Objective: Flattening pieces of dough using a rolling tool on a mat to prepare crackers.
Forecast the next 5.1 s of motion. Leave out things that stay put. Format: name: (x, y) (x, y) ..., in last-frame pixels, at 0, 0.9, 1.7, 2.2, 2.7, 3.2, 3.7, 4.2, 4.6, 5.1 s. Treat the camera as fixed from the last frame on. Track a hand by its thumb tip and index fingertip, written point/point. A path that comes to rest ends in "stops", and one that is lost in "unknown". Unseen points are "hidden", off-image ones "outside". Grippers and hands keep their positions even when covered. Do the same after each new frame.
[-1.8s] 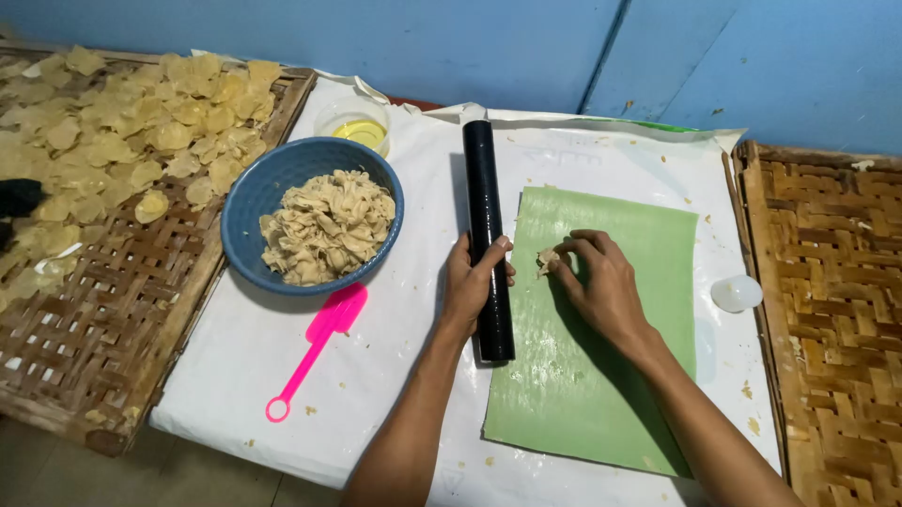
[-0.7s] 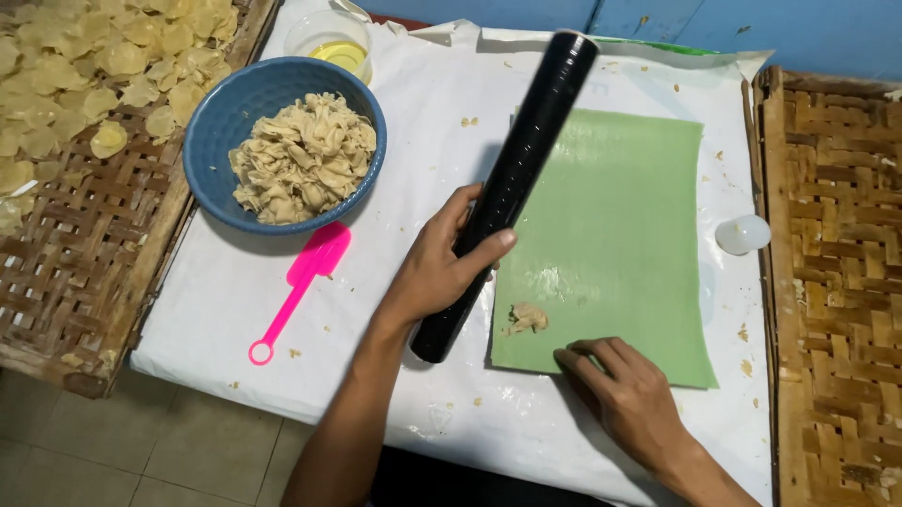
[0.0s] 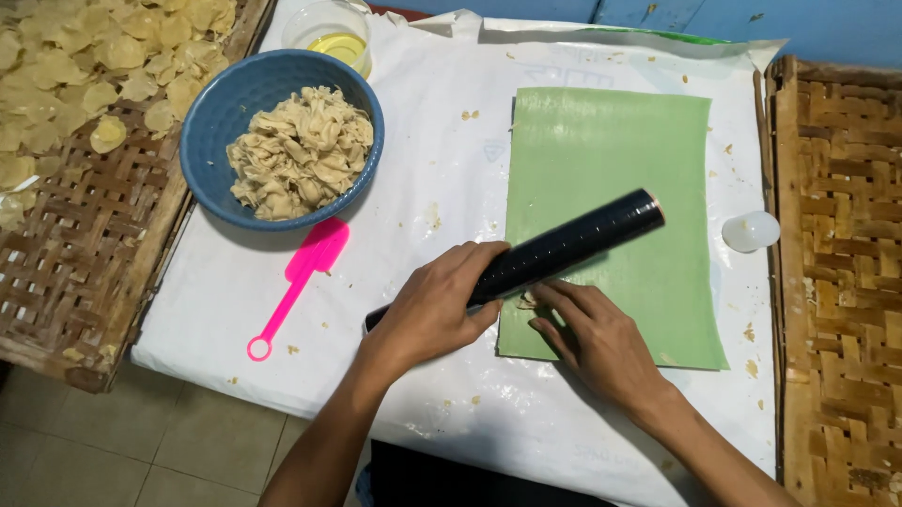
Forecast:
black rolling pin: (514, 268) (514, 303) (516, 262) (526, 331) (531, 327) (536, 291) (534, 281) (538, 321) (539, 324) (539, 333)
piece of beige dough: (531, 299) hidden (515, 278) stops
left hand: (495, 303)/(503, 248) (498, 327)/(501, 271) (501, 290)/(498, 237) (485, 356)/(506, 305) (477, 348)/(496, 303) (515, 268)/(491, 221) (508, 310)/(489, 262) (516, 356)/(492, 291) (515, 354)/(492, 293) (528, 388)/(494, 320)
right hand: (537, 321)/(537, 288) (564, 319)/(568, 263) (591, 232)/(596, 198) (577, 343)/(590, 284) (586, 347)/(588, 293) (580, 256)/(577, 215) (596, 220)/(597, 190) (582, 318)/(599, 256) (584, 318)/(593, 263) (583, 346)/(596, 288)

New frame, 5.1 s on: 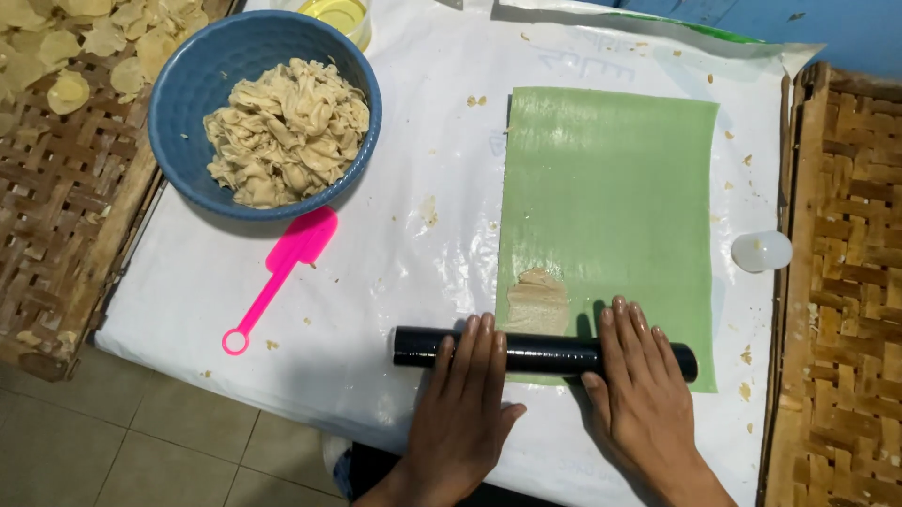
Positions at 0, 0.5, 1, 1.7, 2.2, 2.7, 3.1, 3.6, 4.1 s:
black rolling pin: (544, 353) (550, 279) (546, 307) (545, 292) (540, 345) (541, 353) (543, 335) (540, 360) (542, 416)
left hand: (526, 410)/(498, 336) (538, 219)/(510, 160) (508, 338)/(495, 282) (525, 275)/(499, 216) (500, 390)/(487, 326) (500, 404)/(486, 336) (515, 339)/(490, 276) (505, 400)/(489, 332) (493, 469)/(485, 425)
right hand: (588, 370)/(609, 310) (604, 195)/(631, 145) (601, 283)/(615, 235) (588, 270)/(606, 216) (587, 383)/(597, 326) (586, 393)/(596, 338) (595, 343)/(597, 301) (582, 391)/(599, 341) (599, 461)/(608, 425)

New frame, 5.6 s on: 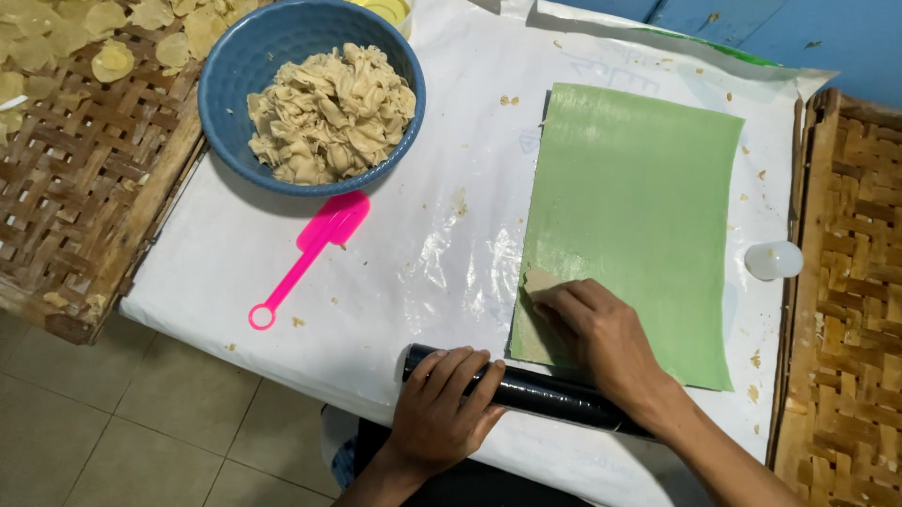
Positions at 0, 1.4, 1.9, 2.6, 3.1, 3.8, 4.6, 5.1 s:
black rolling pin: (541, 396) (557, 340) (565, 313) (582, 292) (576, 315) (575, 376) (582, 336) (586, 280)
left hand: (503, 414)/(498, 364) (506, 394)/(500, 328) (506, 338)/(499, 290) (532, 316)/(524, 271) (527, 345)/(510, 274) (511, 398)/(514, 347) (527, 396)/(512, 328) (548, 244)/(530, 189)
right hand: (552, 318)/(541, 296) (580, 408)/(592, 352) (587, 365)/(623, 304) (607, 280)/(640, 250) (603, 312)/(624, 261) (590, 407)/(614, 354) (607, 372)/(623, 319) (619, 231)/(628, 189)

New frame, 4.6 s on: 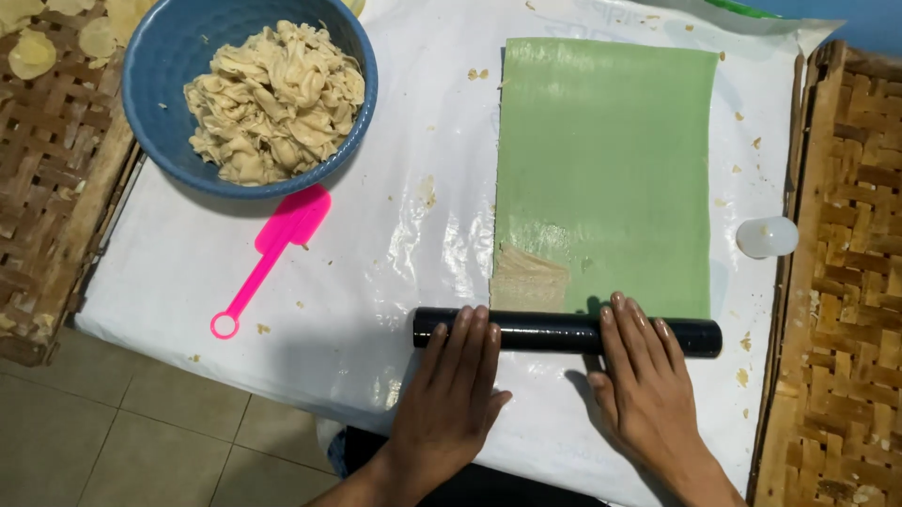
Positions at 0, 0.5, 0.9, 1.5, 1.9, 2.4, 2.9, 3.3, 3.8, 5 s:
black rolling pin: (567, 332) (571, 272) (571, 223) (573, 221) (568, 218) (570, 219) (573, 216) (567, 206) (576, 193) (588, 210)
piece of beige dough: hidden hidden hidden hidden (295, 82) (320, 70) (339, 46) (583, 248) (580, 296) (588, 298)
left hand: (510, 398)/(490, 330) (527, 236)/(505, 176) (537, 172)/(515, 138) (530, 208)/(508, 197) (505, 219)/(496, 218) (511, 219)/(501, 203) (513, 214)/(504, 201) (521, 228)/(525, 180) (528, 228)/(516, 176) (534, 243)/(521, 189)
right hand: (595, 367)/(611, 311) (603, 217)/(613, 169) (654, 98)/(664, 82) (291, 104)/(287, 37) (306, 60)/(296, 24) (341, 18)/(342, 13) (348, 42)/outside (590, 249)/(586, 225) (600, 330)/(584, 296) (597, 331)/(598, 293)

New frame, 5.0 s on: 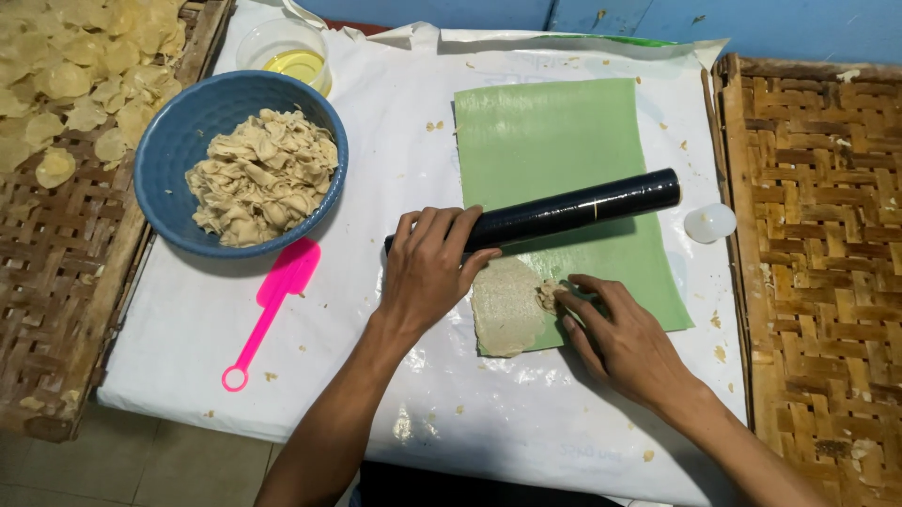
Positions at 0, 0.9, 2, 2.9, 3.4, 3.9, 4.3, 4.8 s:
black rolling pin: (534, 218) (543, 293) (540, 261) (538, 216) (543, 225) stops
piece of beige dough: (548, 293) hidden (525, 283) stops
left hand: (495, 254)/(474, 210) (504, 315)/(509, 269) (512, 287)/(497, 245) (481, 265)/(461, 233) stops
right hand: (568, 325)/(560, 290) (565, 284)/(570, 235) (586, 249)/(586, 227) (597, 315)/(594, 308) (575, 324)/(555, 291) (579, 293)/(578, 287) (579, 289)/(581, 288) (584, 310)/(586, 305)

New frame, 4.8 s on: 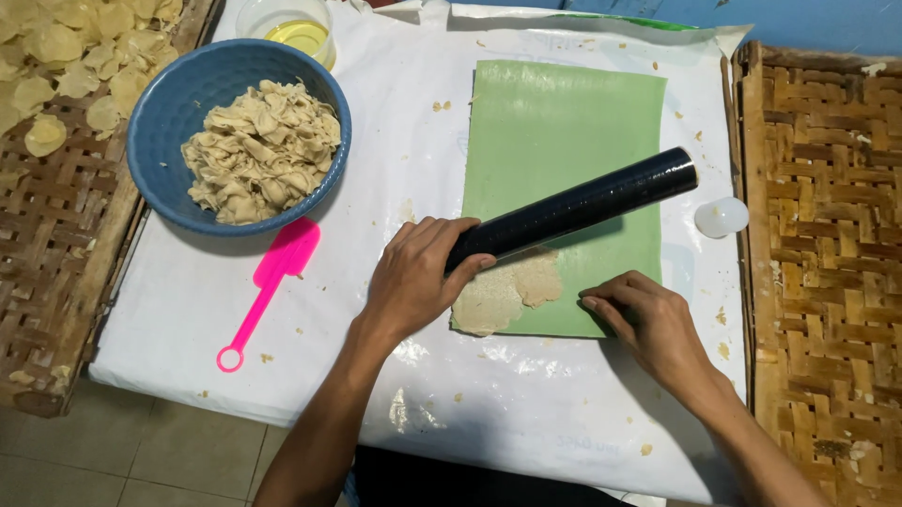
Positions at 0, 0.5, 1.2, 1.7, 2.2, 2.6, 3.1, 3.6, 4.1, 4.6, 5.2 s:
black rolling pin: (552, 217) (552, 217) (549, 231) (528, 262) (521, 296) (521, 275) (523, 318) (526, 272) (530, 323) (533, 372) (527, 403)
left hand: (493, 258)/(473, 227) (491, 259)/(471, 229) (494, 267)/(474, 234) (504, 274)/(486, 224) (497, 340)/(476, 270) (502, 276)/(476, 218) (469, 327)/(479, 303) (508, 256)/(482, 201) (488, 362)/(482, 300) (486, 392)/(468, 340) (472, 416)/(464, 377)
right hand: (592, 305)/(594, 299) (564, 290)/(565, 281) (581, 316)/(565, 278) (579, 236)/(580, 196) (582, 319)/(591, 264) (582, 272)/(596, 222) (588, 338)/(590, 296) (582, 244)/(597, 197) (587, 352)/(604, 298) (599, 418)/(603, 390) (570, 444)/(528, 375)

